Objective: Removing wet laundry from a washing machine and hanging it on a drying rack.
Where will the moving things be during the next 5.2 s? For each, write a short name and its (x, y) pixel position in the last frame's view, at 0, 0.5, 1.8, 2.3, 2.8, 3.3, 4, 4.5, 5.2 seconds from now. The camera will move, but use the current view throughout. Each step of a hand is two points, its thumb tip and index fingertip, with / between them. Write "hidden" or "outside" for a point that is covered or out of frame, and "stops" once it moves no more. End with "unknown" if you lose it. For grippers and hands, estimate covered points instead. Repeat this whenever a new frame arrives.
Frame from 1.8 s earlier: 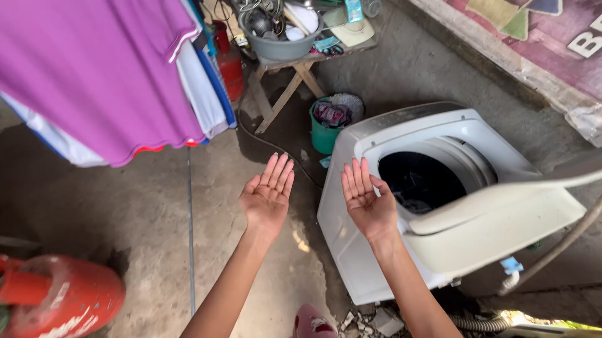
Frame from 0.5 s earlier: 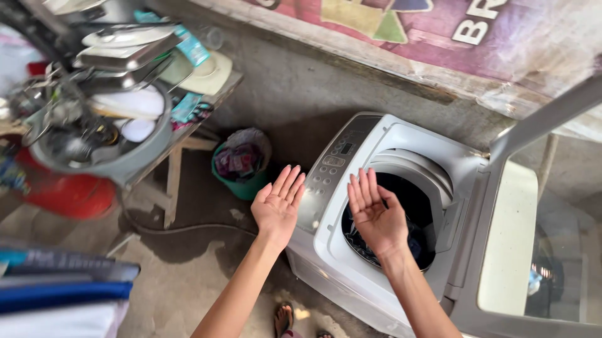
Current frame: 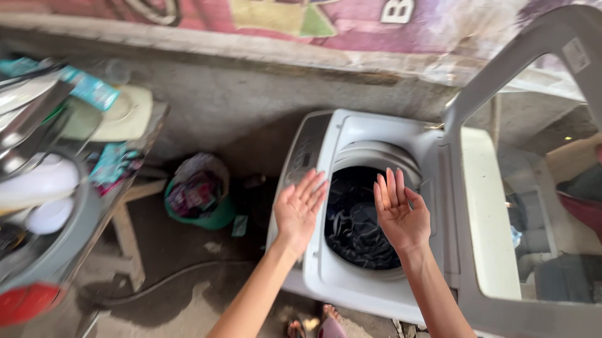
black underwear with black-and-white waistband: hidden hidden (345, 218) (343, 224) (340, 226) (341, 220) (356, 199) (365, 206) (367, 206)
left hand: (292, 185)/(315, 171) (340, 170)/(358, 165) (333, 215)/(337, 216) (327, 221)/(330, 221) (327, 221)/(330, 222) (344, 237)/(329, 220) (344, 200)/(350, 208) (355, 215)/(340, 211) (335, 225)/(320, 205)
right hand: (406, 190)/(399, 170) (419, 179)/(408, 166) (375, 203)/(367, 205) (353, 216)/(354, 212) (343, 224)/(347, 220) (347, 207)/(347, 210) (356, 206)/(366, 198) (382, 198)/(372, 199) (396, 204)/(394, 194)

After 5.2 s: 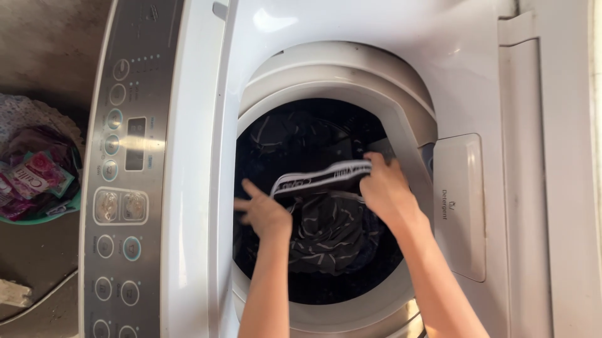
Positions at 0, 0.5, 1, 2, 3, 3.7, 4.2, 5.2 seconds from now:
black underwear with black-and-white waistband: (322, 182) (318, 189) (328, 205) (398, 240) outside outside outside outside
left hand: (272, 216)/(241, 183) (296, 177)/(281, 174) (286, 190)/(292, 196) (304, 182)/(314, 206) outside outside outside outside
right hand: (375, 179)/(370, 156) (329, 188)/(354, 177) (361, 191)/(356, 183) (462, 190)/(445, 201) outside unknown

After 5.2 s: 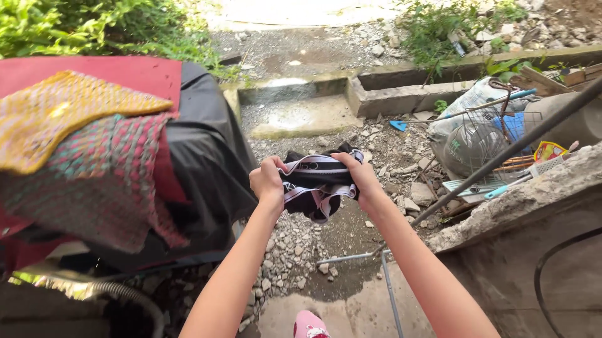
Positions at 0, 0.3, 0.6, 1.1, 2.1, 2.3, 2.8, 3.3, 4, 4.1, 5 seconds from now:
black underwear with black-and-white waistband: (315, 184) (321, 145) (325, 106) (330, 59) outside outside outside outside outside outside outside
left hand: (281, 165)/(282, 175) (289, 125)/(290, 136) (295, 91)/(296, 101) (306, 45)/(308, 55) outside outside outside outside outside outside outside
right hand: (336, 155)/(333, 160) (338, 116)/(335, 124) (340, 80)/(337, 91) (346, 34)/(343, 44) outside outside outside outside outside outside outside

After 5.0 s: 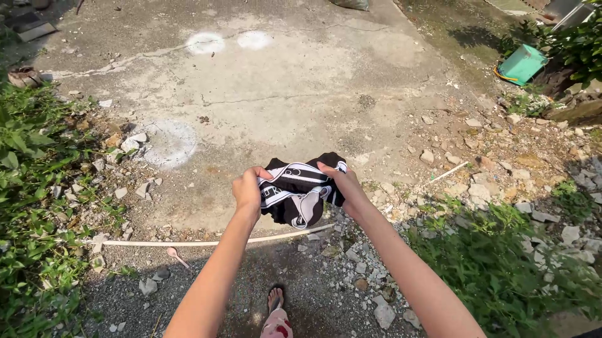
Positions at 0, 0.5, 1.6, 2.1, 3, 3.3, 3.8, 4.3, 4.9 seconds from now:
black underwear with black-and-white waistband: (297, 192) (285, 108) (278, 7) outside outside outside outside outside outside
left hand: (257, 172)/(268, 176) (252, 91)/(262, 97) outside/(261, 3) outside outside outside outside outside outside
right hand: (318, 165)/(318, 170) (302, 85)/(306, 90) outside outside outside outside outside outside outside

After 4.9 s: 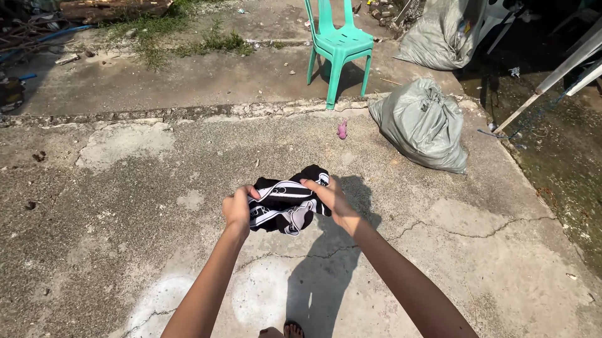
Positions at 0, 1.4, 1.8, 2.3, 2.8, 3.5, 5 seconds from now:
black underwear with black-and-white waistband: (285, 203) (248, 27) outside outside outside outside outside
left hand: (250, 191)/(256, 198) (226, 15)/(230, 22) outside outside outside outside outside
right hand: (303, 181)/(302, 177) (257, 9)/(264, 18) outside outside outside outside outside

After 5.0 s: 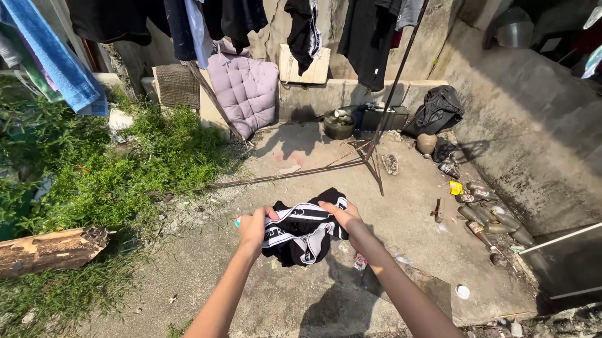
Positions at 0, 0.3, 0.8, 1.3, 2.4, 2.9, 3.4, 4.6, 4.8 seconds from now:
black underwear with black-and-white waistband: (301, 230) (304, 188) (305, 125) (315, 96) (336, 32) (335, 10) (334, 6) outside outside
left hand: (266, 213)/(274, 218) (276, 170)/(281, 176) (283, 108)/(289, 115) (295, 82)/(301, 87) (319, 21)/(323, 26) outside/(322, 2) outside outside outside
right hand: (322, 204)/(321, 202) (323, 161)/(321, 163) (323, 101)/(320, 106) (330, 73)/(328, 78) (348, 7)/(353, 13) outside outside outside outside

